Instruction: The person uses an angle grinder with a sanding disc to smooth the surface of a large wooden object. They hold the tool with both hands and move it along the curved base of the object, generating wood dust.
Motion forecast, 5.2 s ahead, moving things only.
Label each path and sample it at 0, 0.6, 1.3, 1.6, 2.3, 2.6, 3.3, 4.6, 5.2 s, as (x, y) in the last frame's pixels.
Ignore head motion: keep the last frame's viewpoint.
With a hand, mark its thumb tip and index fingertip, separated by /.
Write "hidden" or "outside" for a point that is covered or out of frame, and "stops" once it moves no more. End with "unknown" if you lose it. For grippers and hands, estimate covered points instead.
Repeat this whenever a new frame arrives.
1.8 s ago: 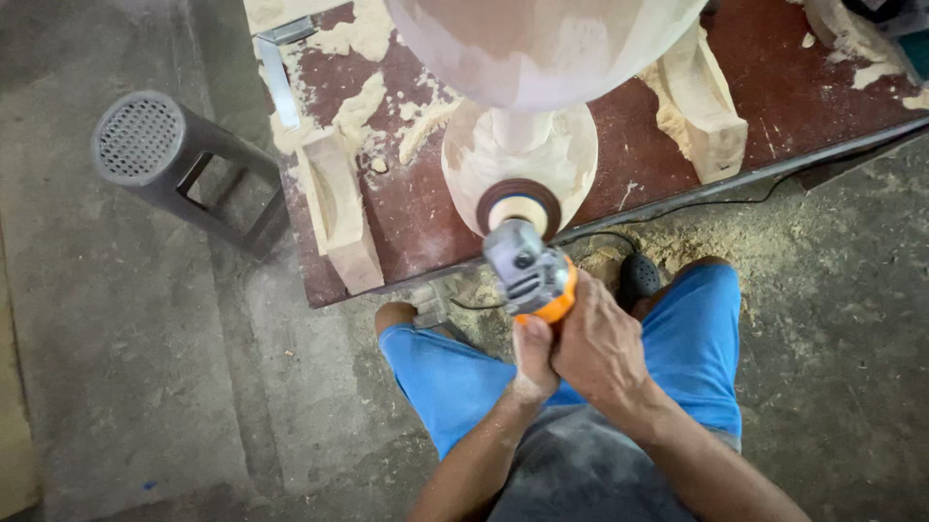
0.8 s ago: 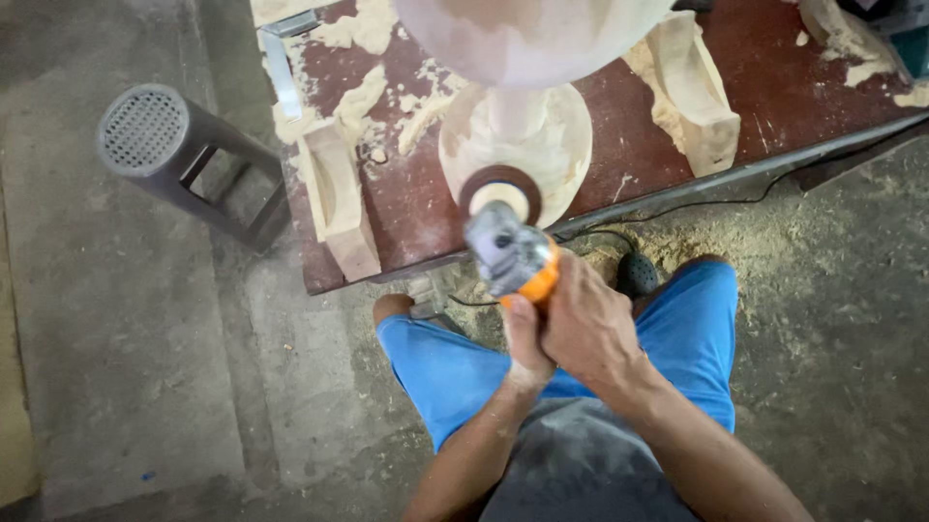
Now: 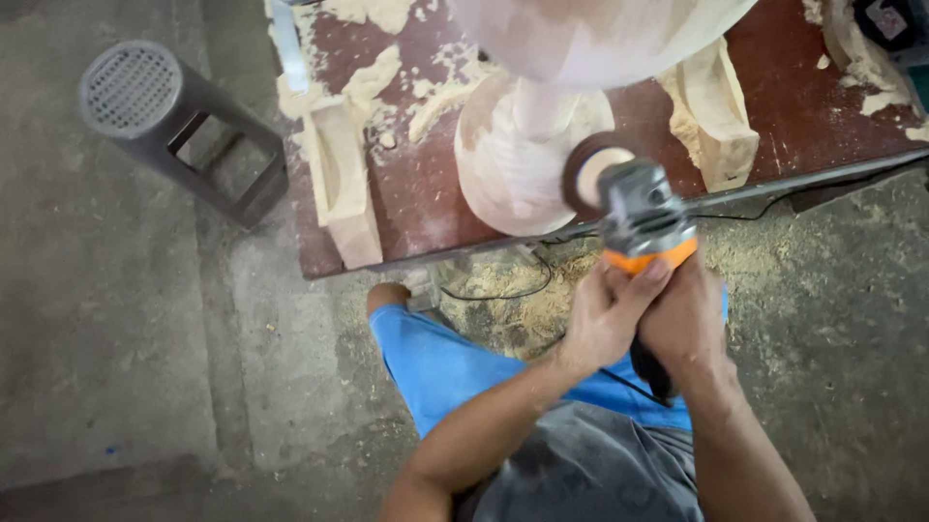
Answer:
orange and grey angle grinder: (647, 236) (526, 285) (643, 274) (531, 300) (643, 293) (544, 301) (583, 295) (559, 287) (547, 289)
left hand: (660, 264)/(661, 247) (521, 321)/(537, 280) (642, 309)/(624, 278) (518, 339)/(544, 297) (640, 331)/(626, 284) (546, 333)/(559, 296) (584, 319)/(599, 294) (560, 329)/(574, 286) (543, 330)/(571, 285)
right hand: (610, 268)/(658, 240) (521, 313)/(562, 270) (599, 290)/(648, 268) (535, 323)/(564, 282) (596, 308)/(644, 279) (535, 325)/(572, 281) (564, 313)/(604, 278) (561, 317)/(591, 276) (554, 314)/(580, 269)

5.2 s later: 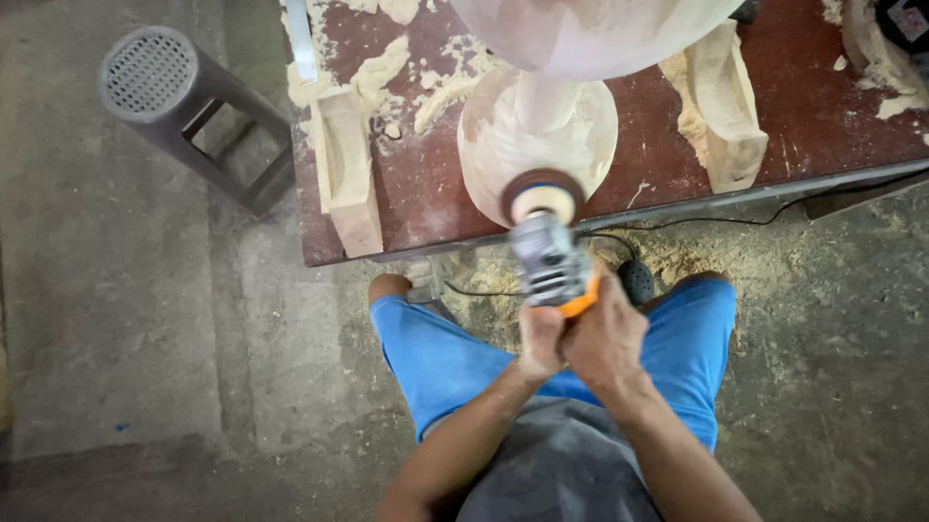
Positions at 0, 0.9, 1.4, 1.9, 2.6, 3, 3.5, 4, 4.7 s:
orange and grey angle grinder: (556, 280) (540, 278) (570, 293) (604, 281) (519, 289) (544, 288) (598, 281) (578, 272) (601, 280)
left hand: (550, 319)/(581, 277) (523, 316)/(562, 280) (568, 327)/(584, 286) (619, 312)/(616, 286) (493, 319)/(539, 282) (524, 324)/(580, 279) (614, 313)/(618, 275) (574, 309)/(594, 270) (616, 311)/(620, 282)
right hand: (561, 305)/(591, 262) (546, 304)/(579, 263) (557, 312)/(595, 270) (575, 298)/(624, 265) (528, 312)/(560, 268) (536, 307)/(589, 261) (584, 301)/(631, 262) (575, 306)/(611, 259) (591, 309)/(630, 264)

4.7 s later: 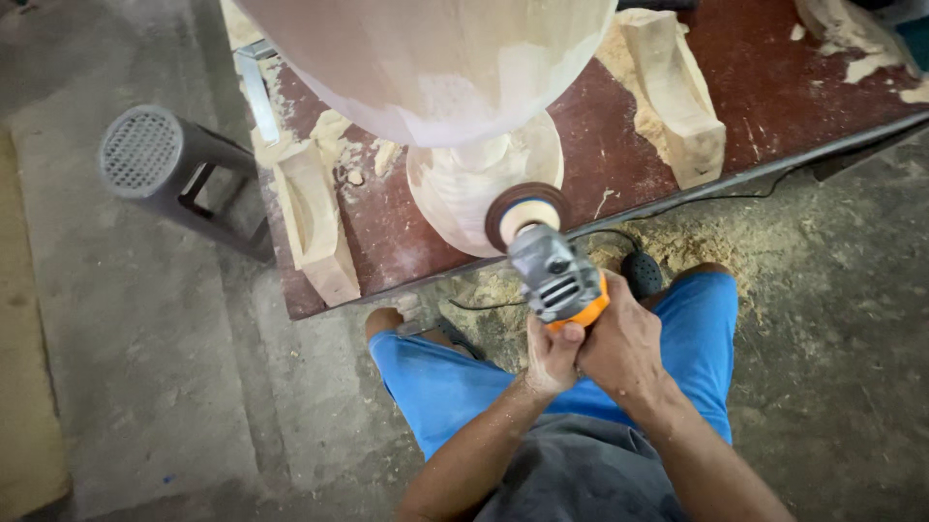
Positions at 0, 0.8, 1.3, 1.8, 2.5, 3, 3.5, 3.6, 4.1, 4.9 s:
orange and grey angle grinder: (565, 293) (625, 227) (469, 289) (556, 253) (634, 200) (481, 264) (600, 227) (615, 217) (539, 258) (613, 184)
left hand: (577, 326)/(584, 293) (643, 259)/(620, 264) (455, 325)/(499, 275) (554, 289)/(583, 265) (655, 239)/(655, 217) (467, 295)/(509, 254) (606, 256)/(622, 277) (618, 244)/(634, 249) (540, 282)/(562, 247) (621, 224)/(641, 198)
right hand: (561, 322)/(594, 272) (588, 254)/(616, 234) (485, 312)/(507, 273) (549, 290)/(591, 250) (588, 228)/(630, 203) (493, 294)/(523, 257) (563, 268)/(640, 234) (579, 257)/(644, 229) (559, 300)/(587, 235) (585, 226)/(650, 166)

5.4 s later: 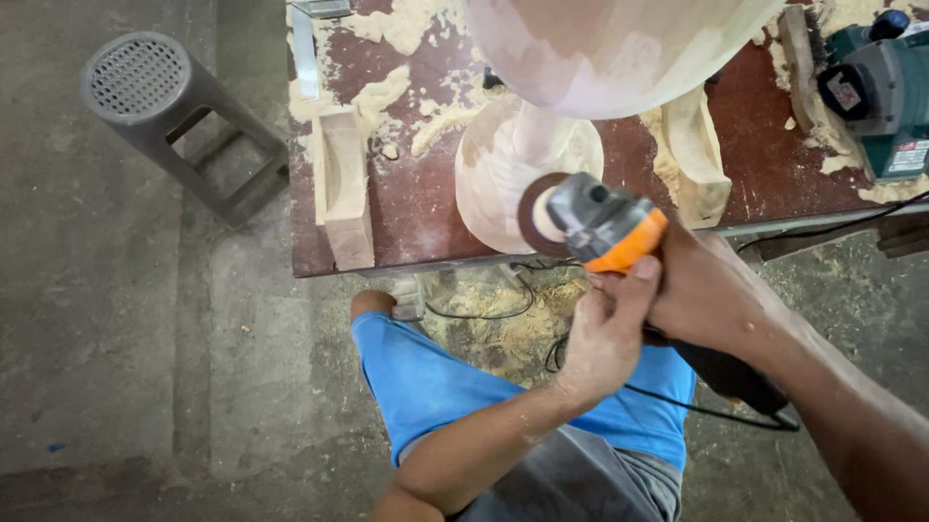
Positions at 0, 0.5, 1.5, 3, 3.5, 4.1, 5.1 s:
orange and grey angle grinder: (630, 241) (663, 212) (609, 211) (693, 351) (663, 339) (517, 304) (606, 290)
large wooden goblet: (563, 83) (563, 83) (563, 83) (532, 92) (516, 92) (521, 108) (521, 108)
left hand: (648, 269)/(651, 305) (683, 241)/(684, 256) (631, 246)/(651, 262) (530, 150)/(529, 106) (505, 160)/(480, 122) (532, 346)/(535, 326) (610, 327)/(603, 293)
right hand: (599, 282)/(629, 243) (627, 248)/(673, 215) (571, 250)/(611, 225) (674, 359)/(663, 340) (644, 344)/(636, 326) (510, 341)/(547, 301) (571, 304)/(605, 288)

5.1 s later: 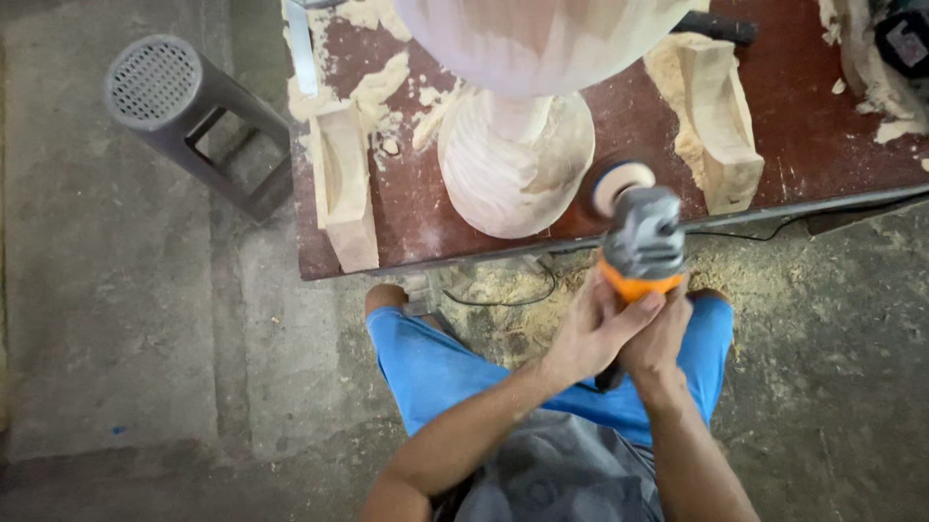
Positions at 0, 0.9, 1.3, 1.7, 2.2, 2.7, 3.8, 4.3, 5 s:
orange and grey angle grinder: (643, 262) (596, 285) (593, 270) (512, 282) (604, 265) (513, 276) (514, 258) (616, 258) (494, 264)
left hand: (647, 303)/(639, 266) (608, 319)/(615, 292) (588, 309)/(604, 270) (491, 317)/(546, 277) (607, 300)/(631, 274) (491, 320)/(545, 274) (498, 299)/(552, 263) (620, 291)/(637, 268) (481, 300)/(529, 262)
right hand: (605, 279)/(643, 260) (606, 292)/(604, 281) (578, 301)/(613, 269) (519, 304)/(556, 271) (583, 297)/(636, 269) (526, 303)/(559, 272) (524, 294)/(557, 255) (581, 289)/(639, 263) (516, 300)/(540, 268)

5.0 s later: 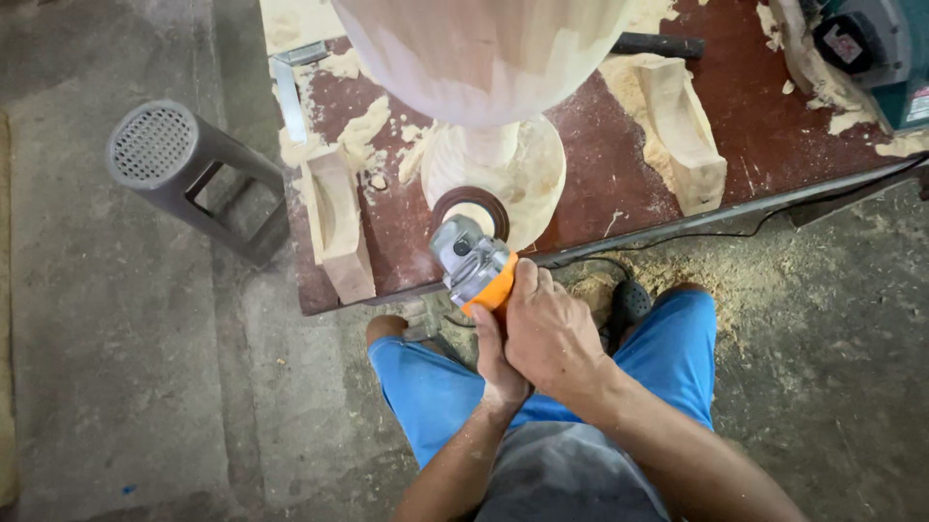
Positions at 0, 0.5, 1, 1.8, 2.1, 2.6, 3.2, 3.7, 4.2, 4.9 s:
orange and grey angle grinder: (483, 277) (574, 255) (625, 223) (557, 283) (586, 258) (570, 249) (545, 244) (634, 209) (511, 228) (627, 183)
left hand: (474, 311)/(517, 272) (583, 284)/(597, 262) (633, 243)/(625, 224) (560, 315)/(573, 280) (594, 287)/(609, 269) (569, 280)/(589, 257) (542, 268)/(569, 240) (636, 229)/(641, 211) (510, 243)/(539, 226) (645, 202)/(639, 184)
right hand: (507, 309)/(527, 277) (554, 288)/(607, 257) (591, 247)/(629, 225) (559, 316)/(593, 273) (558, 294)/(613, 266) (570, 285)/(600, 256) (538, 274)/(591, 242) (595, 235)/(647, 209) (492, 261)/(561, 230) (586, 210)/(619, 189)

